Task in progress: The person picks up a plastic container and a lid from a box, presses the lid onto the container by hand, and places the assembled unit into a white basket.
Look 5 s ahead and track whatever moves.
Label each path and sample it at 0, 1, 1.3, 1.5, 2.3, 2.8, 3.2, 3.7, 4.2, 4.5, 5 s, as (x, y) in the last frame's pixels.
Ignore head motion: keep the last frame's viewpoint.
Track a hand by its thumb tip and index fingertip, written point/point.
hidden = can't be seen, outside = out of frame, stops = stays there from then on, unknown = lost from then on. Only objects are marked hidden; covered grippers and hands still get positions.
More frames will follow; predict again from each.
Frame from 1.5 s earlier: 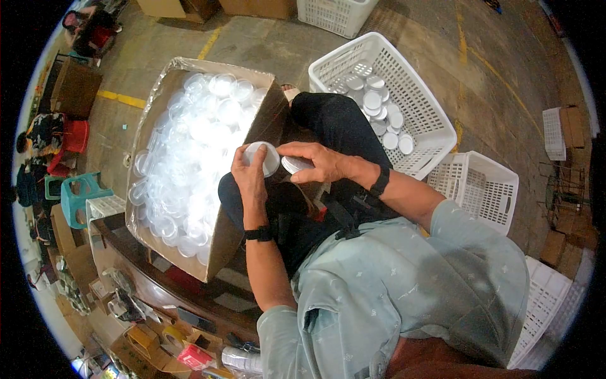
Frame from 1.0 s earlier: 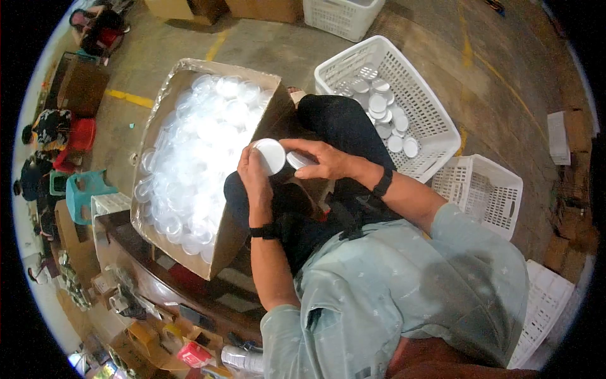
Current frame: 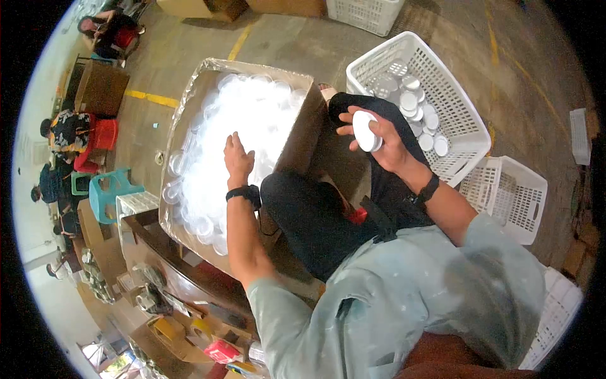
stack of white liner discs: (365, 131) (351, 144) (351, 147) (349, 155) (351, 156) (354, 155) (338, 151) (338, 154) (338, 158) (336, 161) (336, 169)
clear round plastic lid: hidden hidden (242, 147) (288, 140) (312, 136) (297, 144) (298, 144) (304, 146) (303, 149) (301, 150) (298, 156)
left hand: (248, 145)/(235, 128) (259, 152)/(257, 147) (253, 150)/(252, 138) (295, 138)/(297, 124) (333, 150)/(332, 142) (298, 153)/(300, 155) (300, 149)/(289, 136) (317, 156)/(304, 142) (326, 158)/(312, 144) (326, 155)/(310, 143) (317, 148)/(307, 145)
right hand: (373, 116)/(351, 105) (354, 120)/(331, 134) (353, 124)/(332, 138) (348, 132)/(330, 149) (349, 130)/(331, 146) (353, 139)/(331, 135) (338, 155)/(326, 131) (336, 164)/(326, 132) (341, 163)/(327, 135) (340, 166)/(325, 139) (338, 175)/(321, 144)

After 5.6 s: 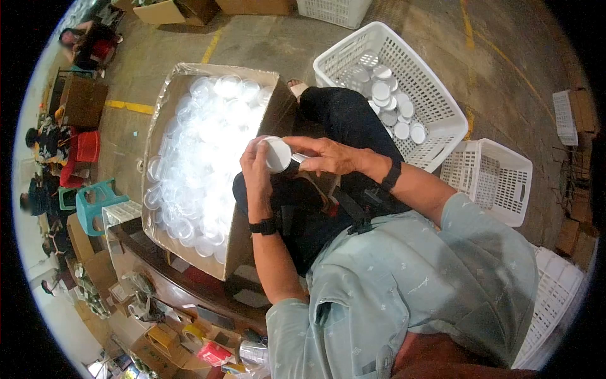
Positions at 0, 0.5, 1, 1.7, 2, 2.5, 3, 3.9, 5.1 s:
stack of white liner discs: (300, 158) (339, 121) (337, 112) (330, 117) (326, 121) (313, 131) (310, 134) (315, 133) (312, 150)
clear round plastic lid: (275, 154) (305, 90) (378, 93) stops
clear round plastic lid: hidden hidden hidden hidden (278, 136) (300, 140) (296, 142) (289, 140) (282, 148)
left hand: (264, 139)/(270, 135) (241, 136)/(241, 127) (231, 133)/(214, 124) (224, 134)/(219, 115) (267, 144)/(271, 114) (318, 149)/(303, 131) (314, 148)/(299, 134) (282, 142)/(282, 135) (271, 141)/(276, 137)
right hand: (303, 163)/(284, 136) (349, 105)/(324, 91) (343, 97)/(321, 90) (335, 97)/(309, 103) (327, 102)/(306, 102) (307, 128)/(298, 115) (304, 135)/(296, 118) (312, 146)/(301, 118) (307, 162)/(296, 127)

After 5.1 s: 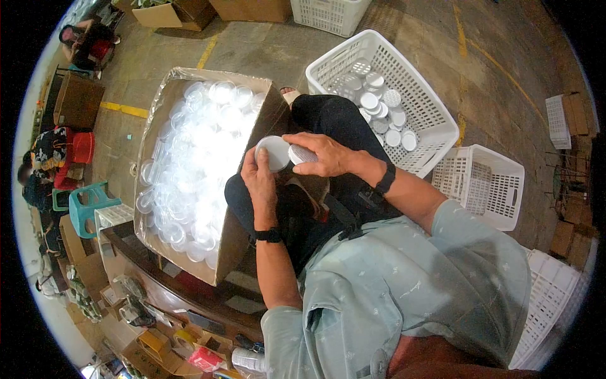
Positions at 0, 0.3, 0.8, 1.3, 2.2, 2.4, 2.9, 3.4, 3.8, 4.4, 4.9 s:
stack of white liner discs: (302, 155) (302, 159) (303, 158) (303, 154) (301, 157) (300, 154) (301, 152) (307, 138) (358, 109) (299, 141) (307, 138)
clear round plastic lid: (273, 153) (271, 158) (273, 159) (276, 156) (277, 157) (282, 156) (282, 155) (283, 132) (316, 114) (364, 90) (364, 90)
left hand: (262, 146)/(267, 142) (263, 146)/(270, 144) (284, 150)/(274, 145) (291, 156)/(273, 143) (287, 154)/(264, 140) (291, 159)/(265, 140) (275, 150)/(274, 141) (256, 145)/(257, 134) (192, 149)/(187, 144) (214, 140)/(200, 125) (224, 159)/(214, 150)
right hand: (298, 168)/(287, 133) (299, 171)/(285, 137) (300, 171)/(286, 140) (300, 166)/(286, 138) (301, 167)/(286, 147) (301, 162)/(287, 142) (300, 162)/(284, 137) (306, 146)/(293, 128) (366, 92)/(350, 80) (297, 145)/(287, 127) (306, 118)/(286, 125)

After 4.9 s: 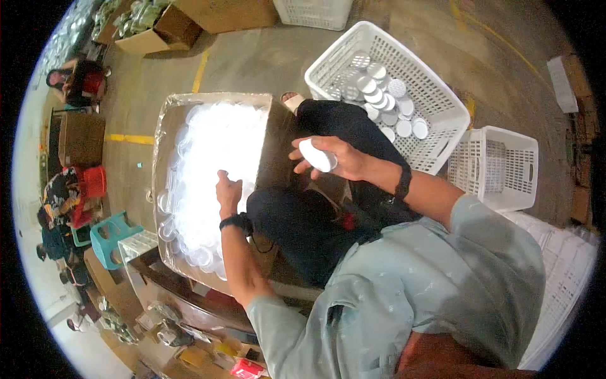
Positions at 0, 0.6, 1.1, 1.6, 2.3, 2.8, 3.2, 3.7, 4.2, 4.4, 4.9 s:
stack of white liner discs: (317, 155) (320, 170) (319, 170) (325, 148) (303, 100) (303, 97) (320, 111) (317, 175) (315, 175) (318, 174) (317, 179)
clear round plastic lid: hidden (300, 174) (307, 183) hidden hidden hidden (310, 149) (294, 188) (295, 184) (296, 183) (295, 173)
left hand: (238, 178)/(226, 171) (297, 169)/(297, 149) (300, 170)/(297, 158) (293, 156)/(292, 150) (338, 184)/(339, 177) (339, 177)/(335, 167) (304, 134)/(310, 126) (291, 181)/(283, 163) (310, 186)/(288, 170) (314, 188)/(301, 179) (305, 181)/(296, 170)
right hand: (313, 136)/(294, 143) (310, 150)/(300, 168) (308, 149)/(300, 169) (323, 129)/(305, 140) (305, 87)/(297, 101) (305, 84)/(294, 95) (322, 86)/(300, 98) (310, 151)/(299, 173) (302, 157)/(299, 176) (305, 156)/(302, 176) (303, 166)/(302, 183)

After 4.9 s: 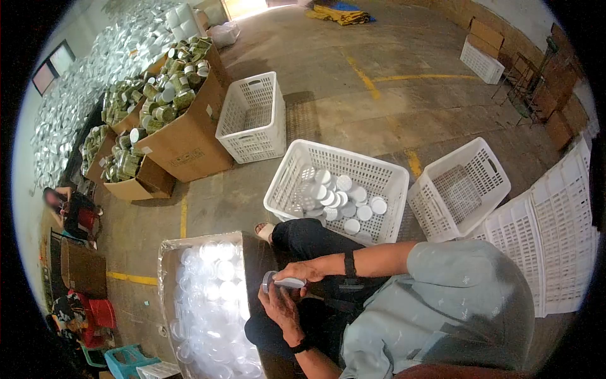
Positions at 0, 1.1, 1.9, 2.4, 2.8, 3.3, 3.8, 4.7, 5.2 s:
stack of white liner discs: (290, 282) (282, 273) (284, 278) (284, 282) (283, 281) (285, 284) (284, 289) (285, 290) (293, 252)
clear round plastic lid: (272, 282) (261, 292) (266, 291) (270, 291) (269, 292) (269, 294) (267, 297) (269, 297) (261, 251)
left hand: (281, 286)/(272, 280) (265, 292)/(253, 288) (264, 293)/(250, 288) (278, 289)/(256, 284) (276, 287)/(256, 284) (272, 286)/(260, 285) (266, 288)/(261, 289) (255, 292)/(259, 288) (229, 302)/(228, 294)
right hand: (274, 275)/(280, 289) (279, 275)/(269, 270) (283, 282)/(271, 272) (283, 286)/(271, 275) (283, 285)/(272, 277) (284, 288)/(272, 281) (286, 292)/(270, 284) (289, 295)/(271, 289) (292, 247)/(273, 240)

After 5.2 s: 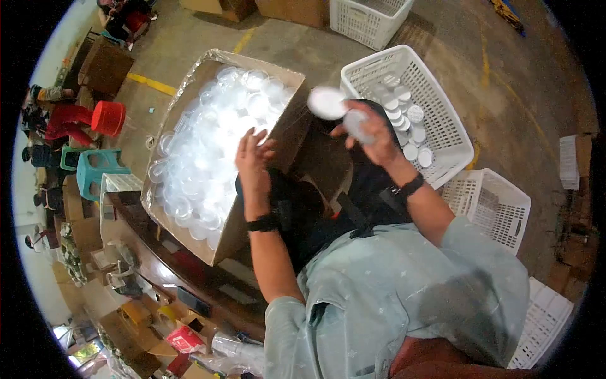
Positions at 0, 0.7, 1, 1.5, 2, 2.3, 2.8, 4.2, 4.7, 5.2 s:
stack of white liner discs: (359, 126) (342, 130) (329, 132) (328, 133) (336, 138) (333, 142) (324, 127) (327, 140) (327, 144) (327, 152)
clear round plastic lid: hidden hidden hidden hidden (318, 125) (314, 132) (317, 135) (304, 142) (301, 145) (297, 151)
left hand: (250, 134)/(253, 126) (267, 112)/(265, 99) (279, 112)/(281, 100) (280, 114)/(273, 98) (309, 124)/(311, 123) (308, 136)/(308, 129) (325, 142)/(321, 130) (304, 142)/(293, 128) (311, 145)/(291, 129) (307, 143)/(293, 137)
right hand: (364, 120)/(346, 101) (341, 120)/(325, 115) (328, 132)/(316, 124) (327, 133)/(315, 125) (334, 119)/(316, 128) (330, 122)/(315, 133) (320, 126)/(318, 122) (316, 147)/(317, 123) (318, 152)/(313, 129) (319, 162)/(312, 138)

